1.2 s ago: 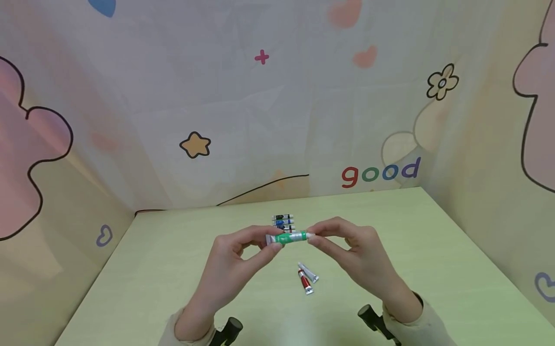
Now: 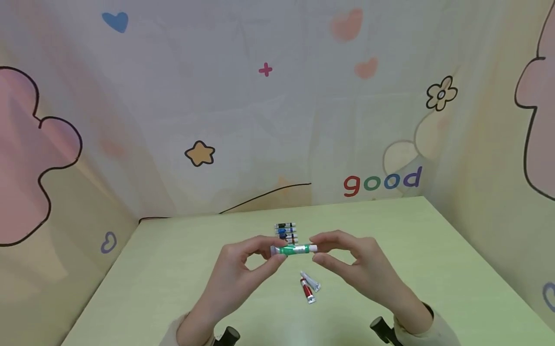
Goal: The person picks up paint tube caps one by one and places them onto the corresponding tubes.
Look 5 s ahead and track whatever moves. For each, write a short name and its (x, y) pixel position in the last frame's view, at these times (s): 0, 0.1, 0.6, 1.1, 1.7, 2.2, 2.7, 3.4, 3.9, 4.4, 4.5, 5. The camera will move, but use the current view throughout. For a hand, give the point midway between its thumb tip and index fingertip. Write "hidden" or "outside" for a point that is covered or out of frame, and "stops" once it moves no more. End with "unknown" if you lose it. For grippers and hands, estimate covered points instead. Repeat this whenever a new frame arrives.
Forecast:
green paint tube: (292, 250) (291, 250) (296, 254) (300, 252) (300, 254) (299, 255) (292, 246) (295, 252) (298, 248) (293, 241) (292, 240) (290, 238)
small white cap: (314, 248) (312, 248) (317, 253) (323, 252) (322, 254) (318, 250) (313, 245) (315, 247) (317, 244) (312, 239) (311, 239) (307, 237)
left hand: (288, 247) (286, 246) (291, 250) (298, 248) (300, 250) (300, 251) (293, 244) (296, 250) (295, 245) (286, 237) (285, 236) (284, 233)
right hand: (315, 246) (315, 245) (317, 251) (321, 248) (320, 251) (319, 250) (319, 243) (314, 246) (316, 241) (312, 237) (311, 236) (306, 234)

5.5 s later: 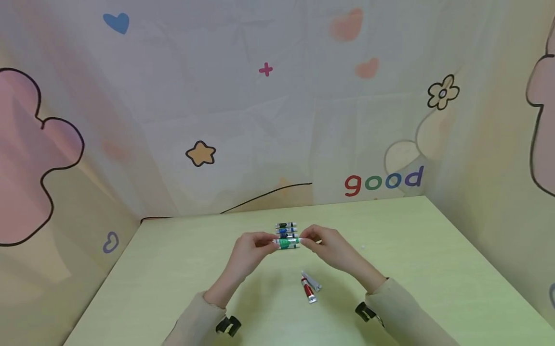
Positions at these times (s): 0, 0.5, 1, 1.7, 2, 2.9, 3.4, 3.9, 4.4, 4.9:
left hand: (282, 237) (280, 236) (282, 243) (283, 247) (282, 247) (280, 248) (279, 247) (290, 253) (303, 260) (307, 264)
right hand: (302, 236) (300, 236) (300, 242) (302, 245) (301, 245) (301, 246) (307, 242) (337, 232) (356, 236) (357, 243)

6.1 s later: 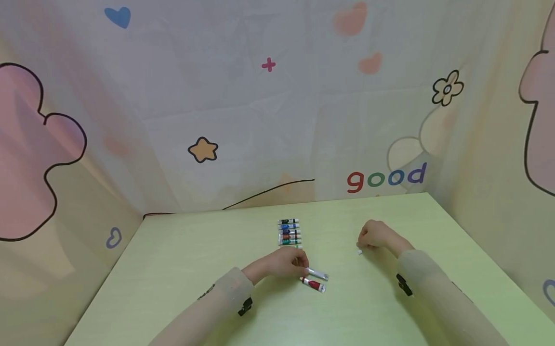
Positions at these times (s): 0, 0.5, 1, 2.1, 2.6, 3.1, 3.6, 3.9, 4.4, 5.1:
white paint tube: (317, 274) (316, 275) (315, 274) (294, 236) (278, 220) (267, 211) (251, 199) (253, 199) (257, 199) (276, 216)
small white cap: hidden hidden hidden hidden hidden hidden hidden hidden (341, 212) (328, 211)
left hand: (308, 264) (311, 267) (310, 265) (292, 230) (277, 212) (267, 206) (251, 194) (252, 191) (262, 192) (290, 212)
right hand: (356, 239) (356, 239) (356, 239) (355, 231) (353, 221) (348, 215) (344, 213) (343, 213) (340, 210) (327, 209)

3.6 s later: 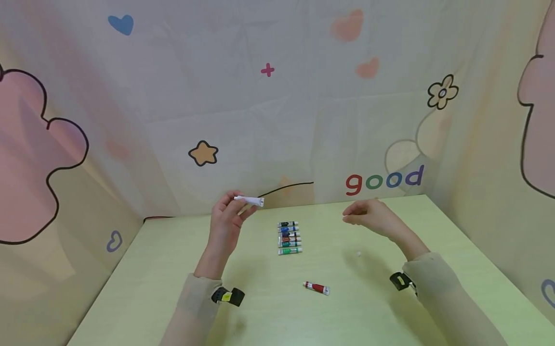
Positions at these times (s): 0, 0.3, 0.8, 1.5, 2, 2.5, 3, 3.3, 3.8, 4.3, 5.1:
white paint tube: (251, 201) (253, 201) (257, 201) (276, 217) (293, 225) (292, 229) (292, 230) (294, 230) (294, 232) (296, 234) (296, 238)
small white cap: hidden hidden (340, 213) (326, 212) (309, 222) (307, 225) (305, 225) (306, 226) (307, 228) (308, 231) (309, 236)
left hand: (251, 196) (251, 193) (262, 194) (289, 213) (302, 221) (305, 224) (305, 225) (306, 226) (305, 228) (307, 231) (308, 235)
right hand: (343, 214) (342, 215) (339, 211) (326, 210) (311, 220) (308, 224) (305, 224) (307, 225) (311, 229) (310, 231) (310, 235)

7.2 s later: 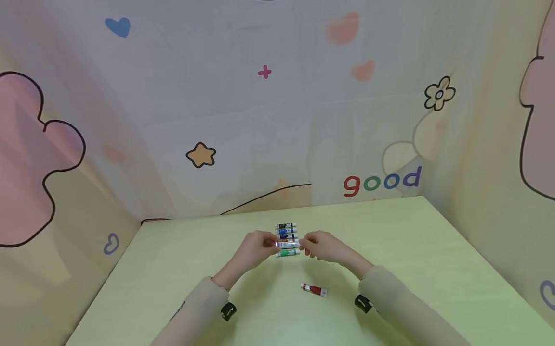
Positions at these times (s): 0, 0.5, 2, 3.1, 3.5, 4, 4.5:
white paint tube: (288, 244) (291, 257) stops
red paint tube: (315, 290) (315, 290) (315, 290) (315, 290) (315, 290) (311, 287) (297, 271)
small white cap: (300, 244) (302, 257) stops
left hand: (284, 241) (284, 252) (282, 251) (291, 264) (308, 279) (304, 278) (297, 261)
right hand: (302, 241) (304, 252) (302, 253) (333, 237) (347, 248) stops

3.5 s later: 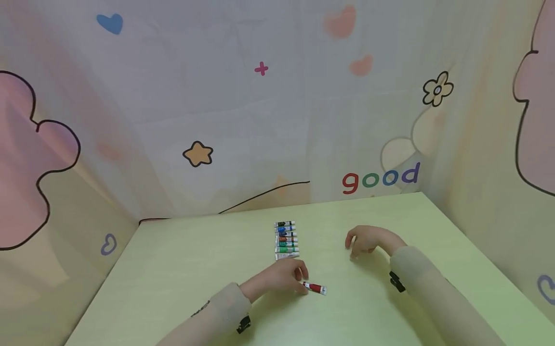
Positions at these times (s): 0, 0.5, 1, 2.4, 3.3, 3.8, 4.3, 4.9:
red paint tube: (314, 287) (310, 285) (296, 269) (272, 224) (280, 240) (281, 243) (284, 246) (286, 247)
small white cap: (355, 253) (353, 253) (352, 252) (332, 215) (301, 237) (301, 239) (300, 243) (304, 244)
left hand: (307, 277) (304, 277) (296, 260) (279, 218) (296, 234) (297, 238) (298, 240) (301, 242)
right hand: (346, 246) (351, 251) (349, 248) (331, 211) (305, 232) (303, 235) (302, 238) (308, 239)

